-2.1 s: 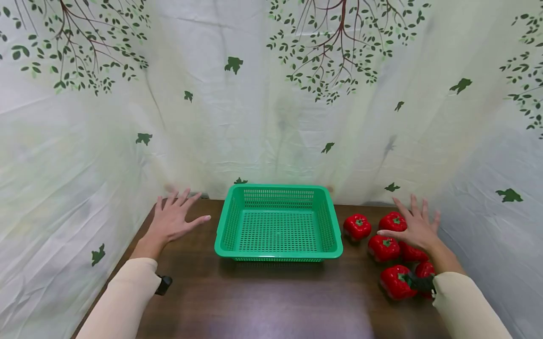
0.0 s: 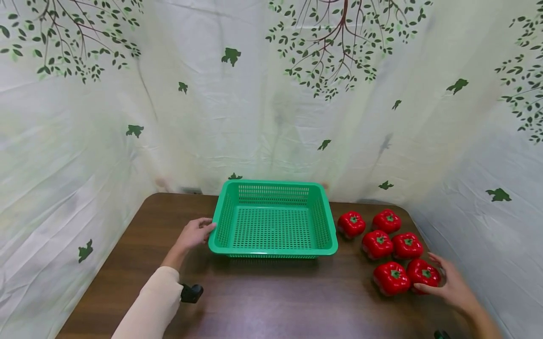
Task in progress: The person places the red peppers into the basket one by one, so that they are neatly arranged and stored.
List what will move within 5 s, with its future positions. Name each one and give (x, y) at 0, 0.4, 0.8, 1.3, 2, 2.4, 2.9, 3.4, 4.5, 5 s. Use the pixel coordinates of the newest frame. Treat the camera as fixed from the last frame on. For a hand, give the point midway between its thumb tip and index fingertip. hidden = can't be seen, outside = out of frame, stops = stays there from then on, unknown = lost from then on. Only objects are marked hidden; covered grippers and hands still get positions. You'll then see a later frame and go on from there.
red bell pepper: (423, 275) (423, 275) (424, 276) (423, 276) (429, 272) (435, 262) (423, 247) (403, 232) (349, 202) (327, 198)
right hand: (414, 268) (415, 271) (414, 275) (415, 274) (425, 269) (432, 260) (420, 246) (398, 229) (344, 202) (323, 196)

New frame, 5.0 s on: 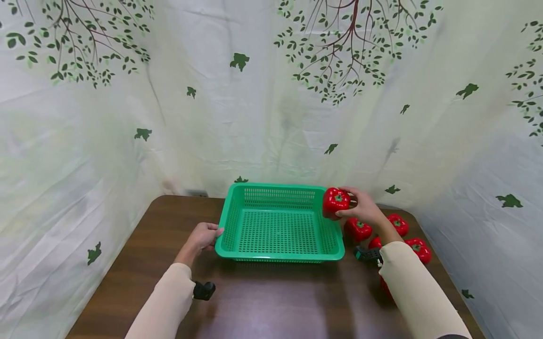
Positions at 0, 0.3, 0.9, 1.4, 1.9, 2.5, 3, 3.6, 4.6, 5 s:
red bell pepper: (336, 202) (320, 203) (299, 203) (281, 204) (266, 203) (251, 205) stops
right hand: (330, 201) (315, 201) (293, 201) (274, 202) (259, 201) (245, 204) (243, 204) (242, 204) (261, 207) (279, 210)

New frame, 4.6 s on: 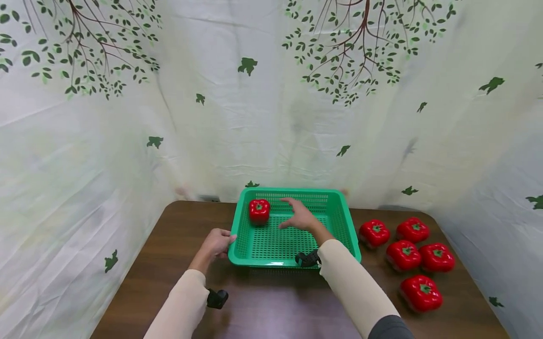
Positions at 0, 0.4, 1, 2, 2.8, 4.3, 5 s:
red bell pepper: (421, 293) (421, 293) (421, 293) (421, 293) (421, 293) (422, 292) (414, 277)
right hand: (272, 212) (290, 215) (321, 222) (380, 249) (407, 273) (413, 291) (405, 274)

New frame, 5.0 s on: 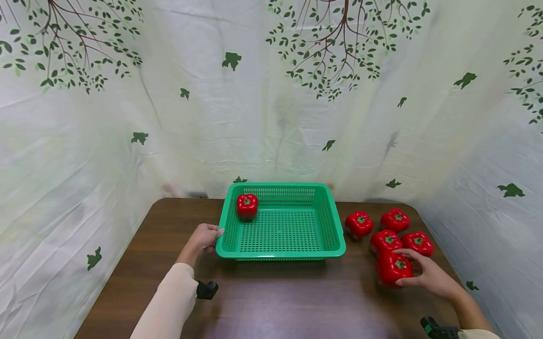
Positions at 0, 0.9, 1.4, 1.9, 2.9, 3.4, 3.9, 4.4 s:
red bell pepper: (395, 268) (385, 249) (377, 239) (363, 227) (334, 214) (318, 210) (304, 206) (295, 204)
right hand: (386, 265) (379, 245) (371, 233) (357, 224) (327, 210) (311, 207) (296, 203) (287, 201)

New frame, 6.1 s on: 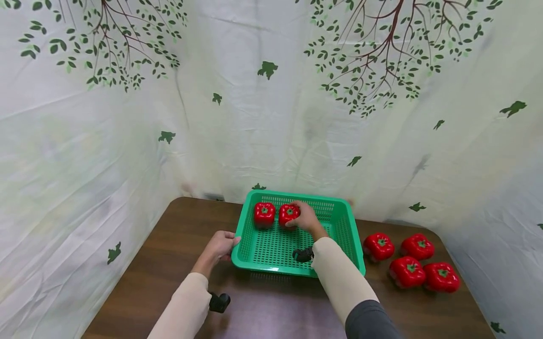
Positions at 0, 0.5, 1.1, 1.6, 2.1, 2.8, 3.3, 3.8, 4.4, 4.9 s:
right hand: (280, 214) (280, 213) (288, 214) (305, 218) (320, 229) (348, 239) (367, 247) (384, 254) (392, 263) (394, 269)

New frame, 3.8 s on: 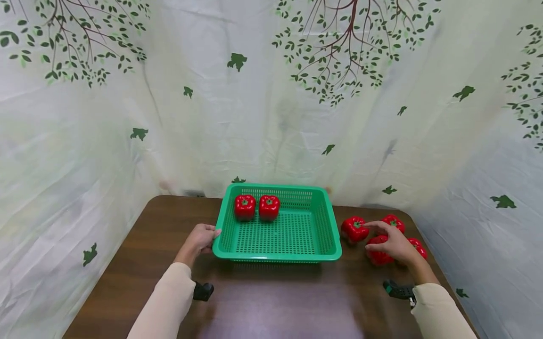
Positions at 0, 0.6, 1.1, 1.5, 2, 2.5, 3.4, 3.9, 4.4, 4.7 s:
red bell pepper: (380, 250) (380, 250) (379, 250) (378, 250) (379, 249) (379, 250) (373, 245) (366, 235) (359, 225) (354, 219)
right hand: (357, 235) (365, 244) (367, 249) (368, 250) (370, 250) (370, 250) (362, 243) (355, 232) (351, 223) (346, 216)

